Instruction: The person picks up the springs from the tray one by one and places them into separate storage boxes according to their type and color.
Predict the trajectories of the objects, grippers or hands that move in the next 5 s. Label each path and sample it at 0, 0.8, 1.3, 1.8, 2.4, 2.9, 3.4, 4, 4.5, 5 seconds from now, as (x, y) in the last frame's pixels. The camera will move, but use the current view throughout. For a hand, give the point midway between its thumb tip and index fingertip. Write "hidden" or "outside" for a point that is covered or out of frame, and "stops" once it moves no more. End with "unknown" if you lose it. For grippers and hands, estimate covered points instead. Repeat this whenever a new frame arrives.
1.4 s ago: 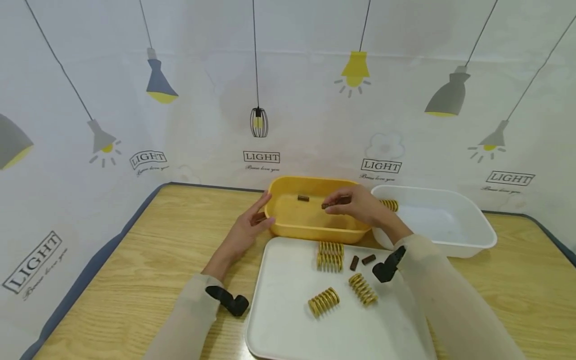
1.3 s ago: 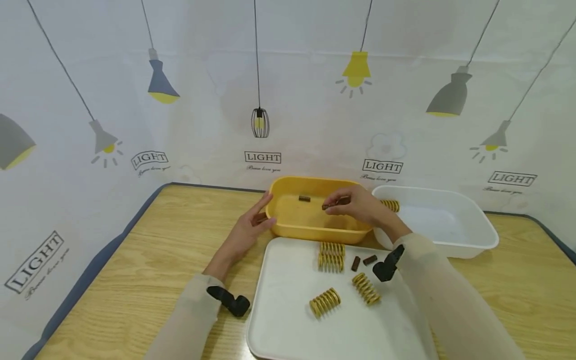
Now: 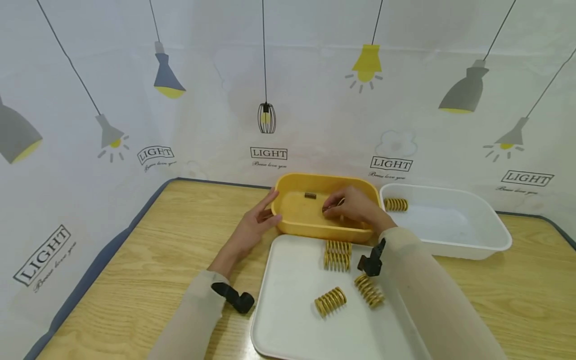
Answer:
small brown spring: (328, 209) (328, 210) (328, 205) (327, 197) stops
right hand: (323, 210) (325, 211) (328, 200) (337, 202) (364, 252) (369, 277) (366, 281) stops

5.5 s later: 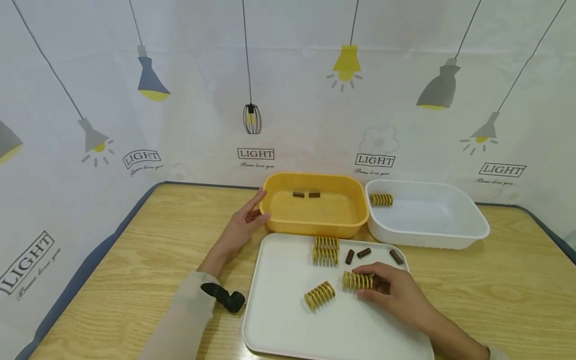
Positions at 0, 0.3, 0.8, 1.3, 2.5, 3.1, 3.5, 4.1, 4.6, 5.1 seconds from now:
large yellow spring: (359, 281) (362, 275) (379, 258) (394, 238) (414, 210) (418, 208) (417, 207) (412, 208) (408, 214) (407, 214)
right hand: (352, 277) (356, 273) (371, 256) (385, 236) (404, 211) (409, 209) (407, 209) (405, 209) (400, 214) (400, 215)

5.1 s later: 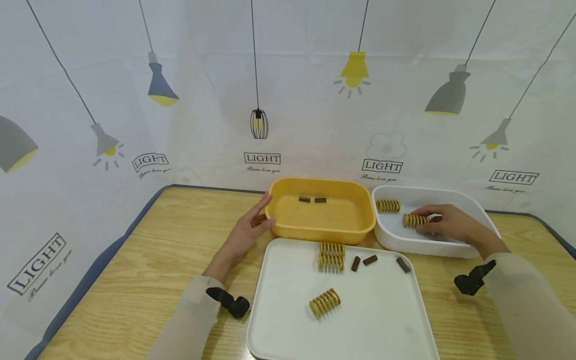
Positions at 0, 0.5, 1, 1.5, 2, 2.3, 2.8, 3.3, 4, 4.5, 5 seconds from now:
large yellow spring: (415, 221) (415, 218) (411, 208) stops
large yellow spring: (325, 303) (325, 303) (325, 303) (325, 303) (325, 303) (325, 303) (325, 303) (325, 303) (328, 305) (329, 307) (351, 274)
right hand: (407, 221) (409, 217) (416, 212) (415, 208) (400, 230) (379, 247) (348, 275) (327, 292) (326, 302) (327, 304) (348, 271)

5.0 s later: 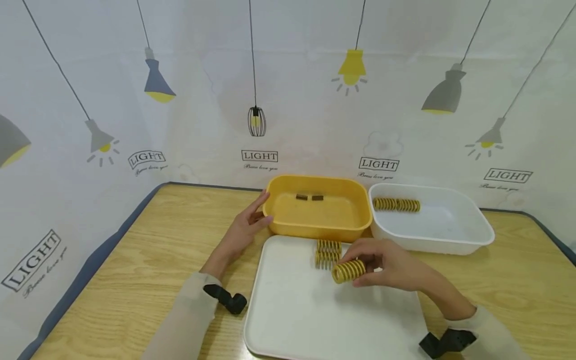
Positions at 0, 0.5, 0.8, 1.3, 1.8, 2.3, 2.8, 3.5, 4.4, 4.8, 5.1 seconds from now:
large yellow spring: (348, 270) (384, 243) (395, 232) (373, 272) (373, 272) (368, 289) (371, 295) (379, 278) (404, 229) (404, 220) (403, 218)
right hand: (345, 268) (380, 242) (391, 232) (400, 218) (371, 267) (367, 282) (370, 290) (379, 274) (402, 230) (402, 222) (400, 219)

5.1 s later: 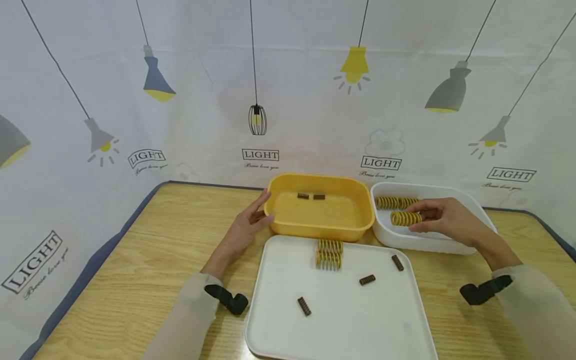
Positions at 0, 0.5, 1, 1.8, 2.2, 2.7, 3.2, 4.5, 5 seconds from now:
large yellow spring: (406, 218) (397, 216) (393, 221) (389, 212) stops
right hand: (403, 219) (393, 217) (388, 220) (393, 209) (405, 208) (392, 245) (363, 278) (367, 284) (366, 278)

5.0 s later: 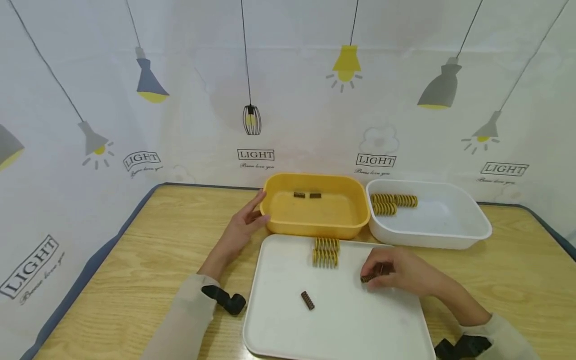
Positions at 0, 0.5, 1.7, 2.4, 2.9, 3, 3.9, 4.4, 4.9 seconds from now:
small brown spring: (368, 277) (366, 254) (340, 218) (324, 203) (319, 202) (317, 202) (311, 213) stops
right hand: (362, 276) (361, 255) (335, 221) (319, 207) (314, 204) (313, 205) (308, 212) (308, 212) (310, 206)

